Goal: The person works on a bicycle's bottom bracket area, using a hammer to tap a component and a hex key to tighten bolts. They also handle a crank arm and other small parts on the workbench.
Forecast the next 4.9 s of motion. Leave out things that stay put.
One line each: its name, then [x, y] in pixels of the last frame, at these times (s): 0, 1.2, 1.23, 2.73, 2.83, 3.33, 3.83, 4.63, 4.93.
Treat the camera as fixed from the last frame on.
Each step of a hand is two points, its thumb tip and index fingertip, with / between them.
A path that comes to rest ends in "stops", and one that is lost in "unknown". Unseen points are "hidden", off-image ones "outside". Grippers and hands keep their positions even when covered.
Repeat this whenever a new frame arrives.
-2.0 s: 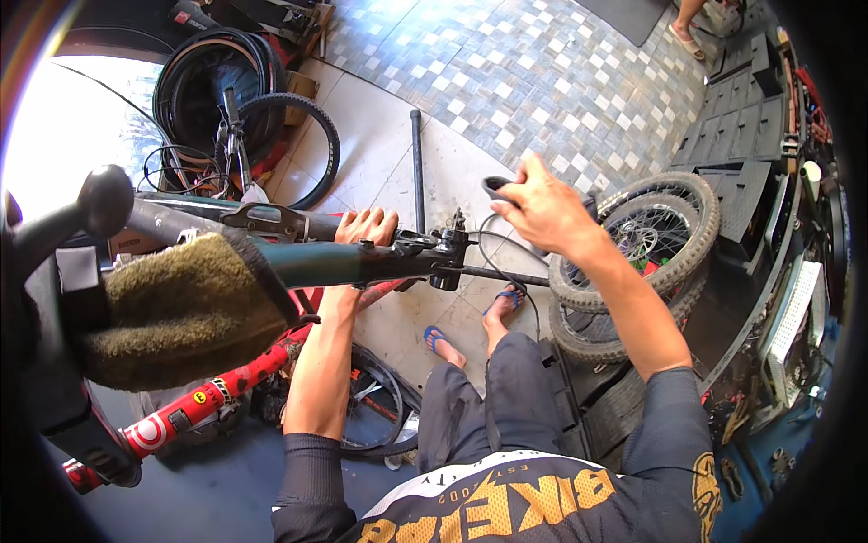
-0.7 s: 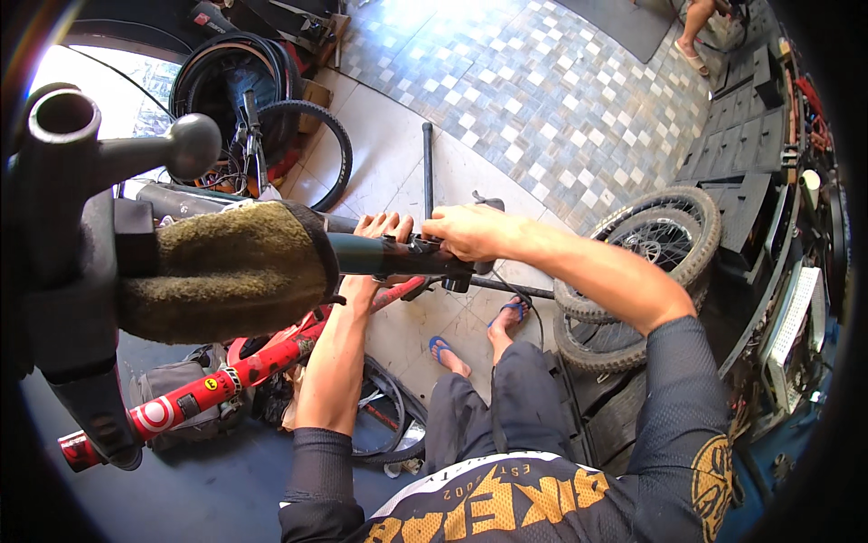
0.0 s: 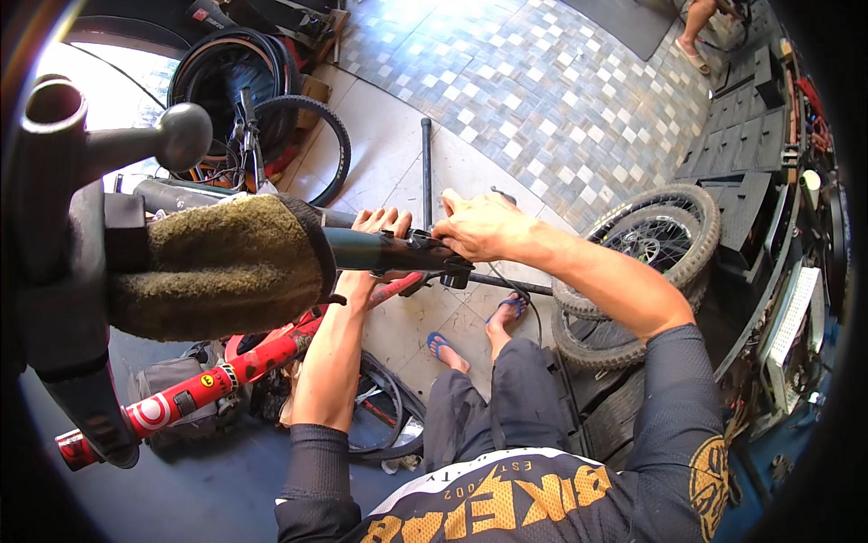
dark grey cleaning rag: [499, 198] [527, 228] [525, 226] [519, 252] [521, 228] [491, 219] [485, 208] [521, 228] [513, 247]
left hand: [411, 249]/[403, 230] [416, 261]/[421, 229] [418, 263]/[425, 229] [427, 265]/[421, 231] [428, 265]/[422, 230] [432, 261]/[425, 234] [431, 258]/[427, 234] [438, 259]/[425, 235] [432, 254]/[426, 233]
right hand: [450, 247]/[446, 239] [456, 259]/[454, 253] [456, 259]/[455, 253] [534, 252]/[523, 252] [527, 229]/[519, 224] [461, 259]/[444, 242] [484, 206]/[477, 205] [456, 257]/[463, 249] [500, 233]/[506, 235]

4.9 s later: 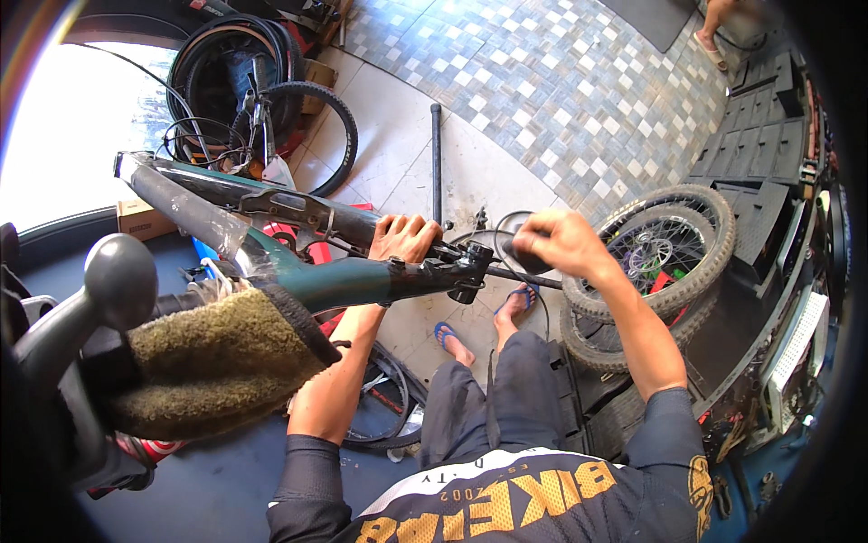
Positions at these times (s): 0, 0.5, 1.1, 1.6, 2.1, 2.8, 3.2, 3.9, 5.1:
dark grey cleaning rag: [526, 254] [504, 250] [502, 252] [510, 211] [498, 274] [512, 281] [476, 277] [475, 254] [422, 305]
left hand: [442, 258]/[436, 235] [441, 259]/[435, 237] [443, 258]/[433, 237] [442, 256]/[436, 235] [440, 258]/[434, 237] [434, 251]/[433, 233] [410, 240]/[430, 218] [425, 230]/[427, 188] [423, 230]/[422, 193]
right hand: [514, 240]/[520, 240] [461, 239]/[463, 247] [458, 239]/[471, 250] [454, 247]/[465, 226] [509, 262]/[505, 243] [522, 264]/[531, 257] [451, 281]/[489, 267] [503, 245]/[492, 234] [439, 297]/[435, 293]

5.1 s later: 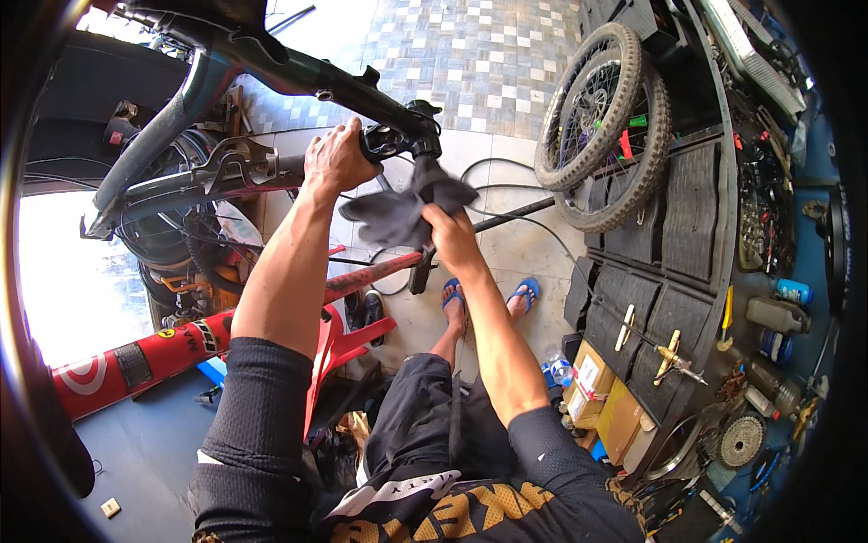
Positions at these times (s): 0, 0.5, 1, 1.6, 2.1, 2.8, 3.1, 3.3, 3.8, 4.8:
dark grey cleaning rag: [407, 210] [502, 330] [559, 306] [636, 385] [763, 305] [733, 347] [734, 360] [726, 355] stops
left hand: [374, 163]/[356, 133] [389, 167]/[353, 126] [550, 288]/[563, 295] [614, 317]/[633, 311] [757, 301]/[758, 271] [777, 322]/[742, 299] [756, 361]/[738, 331] [724, 341]/[725, 313] [705, 182]/[698, 172] [718, 181]/[715, 173]
right hand: [423, 207]/[417, 207] [489, 339]/[500, 339] [554, 354]/[578, 304] [630, 410]/[662, 355] [614, 489]/[627, 466] [624, 479]/[638, 466] [643, 471]/[654, 457] [653, 455]/[662, 443] [678, 387]/[686, 376] [694, 359]/[698, 353]

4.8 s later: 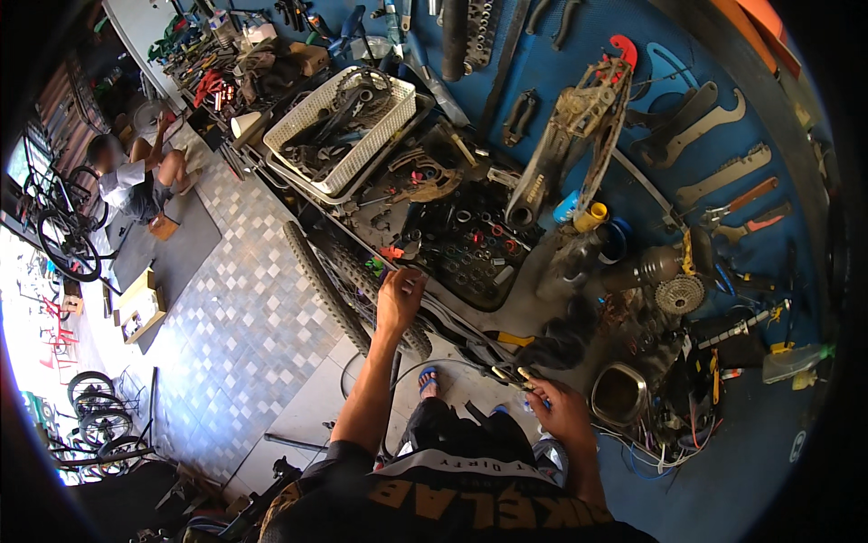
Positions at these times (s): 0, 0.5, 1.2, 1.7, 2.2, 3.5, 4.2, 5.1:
teal utility knife: hidden hidden hidden hidden hidden [315, 122] [288, 111] [408, 368]
left hand: [422, 280]/[416, 274] [362, 171]/[360, 164] [353, 136]/[363, 128] [353, 147]/[359, 132] [350, 143]/[356, 130] [304, 120]/[304, 117] [292, 107]/[295, 120] [423, 337]/[414, 309]
right hand: [527, 399]/[532, 384] [527, 394]/[533, 377] [545, 415]/[553, 401] [548, 414]/[554, 398] [545, 423]/[553, 409] [531, 429]/[537, 416] [524, 423]/[531, 408] [525, 422]/[526, 397]

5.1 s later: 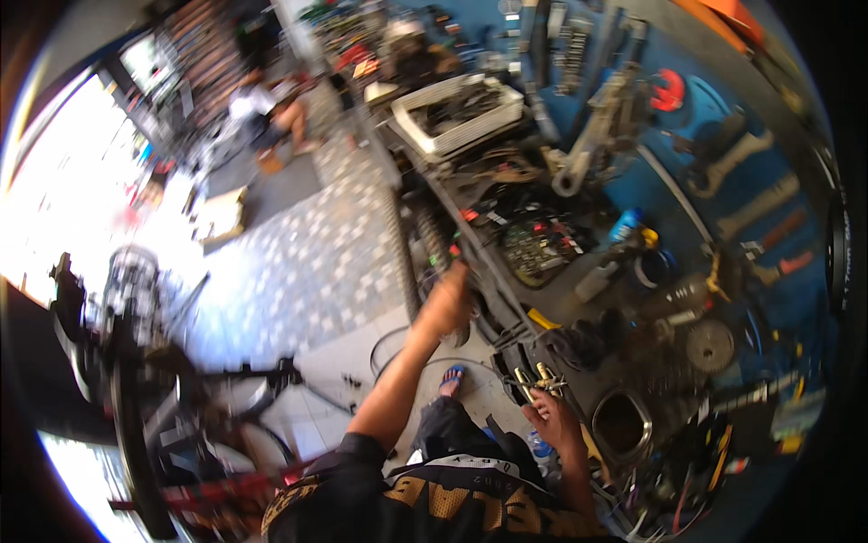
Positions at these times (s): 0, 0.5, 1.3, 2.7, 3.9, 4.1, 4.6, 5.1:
teal utility knife: [443, 307] [459, 469] [399, 445] [329, 403] [325, 388] stops
left hand: [466, 289]/[468, 256] [455, 481]/[431, 424] [250, 473]/[246, 467] [290, 387]/[270, 375] stops
right hand: [523, 413]/[535, 393] [466, 482]/[458, 460] [403, 454]/[405, 440] [340, 403]/[340, 401] [333, 392]/[341, 398] stops

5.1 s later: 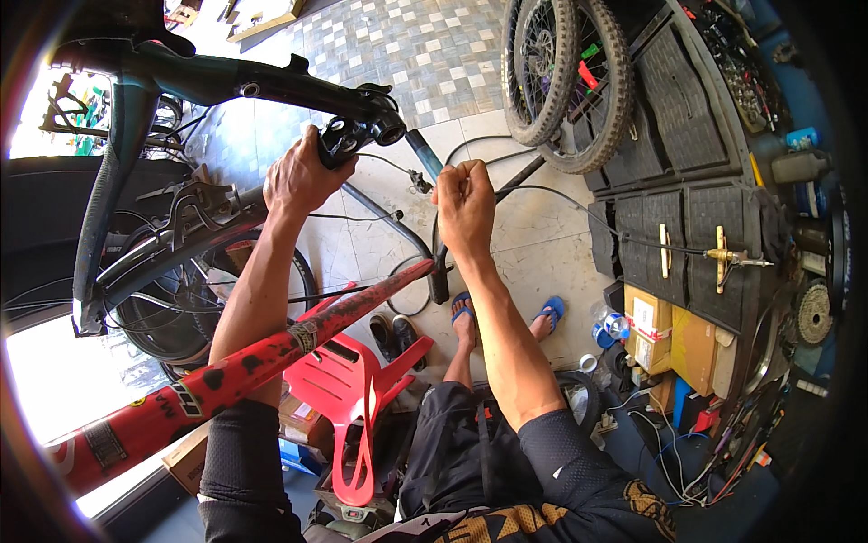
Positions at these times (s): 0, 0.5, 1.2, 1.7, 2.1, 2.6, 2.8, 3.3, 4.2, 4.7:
teal utility knife: [429, 160] [419, 161] [418, 162] [415, 165] [409, 173] [421, 168] [426, 163] [463, 198] [429, 187] [429, 183]
right hand: [443, 166]/[453, 183] [431, 170]/[444, 184] [433, 173]/[441, 187] [424, 174]/[440, 190] [418, 181]/[434, 194] [430, 176]/[445, 189] [437, 172]/[449, 188] [451, 206]/[445, 183] [419, 161]/[388, 136] [419, 157]/[389, 128]

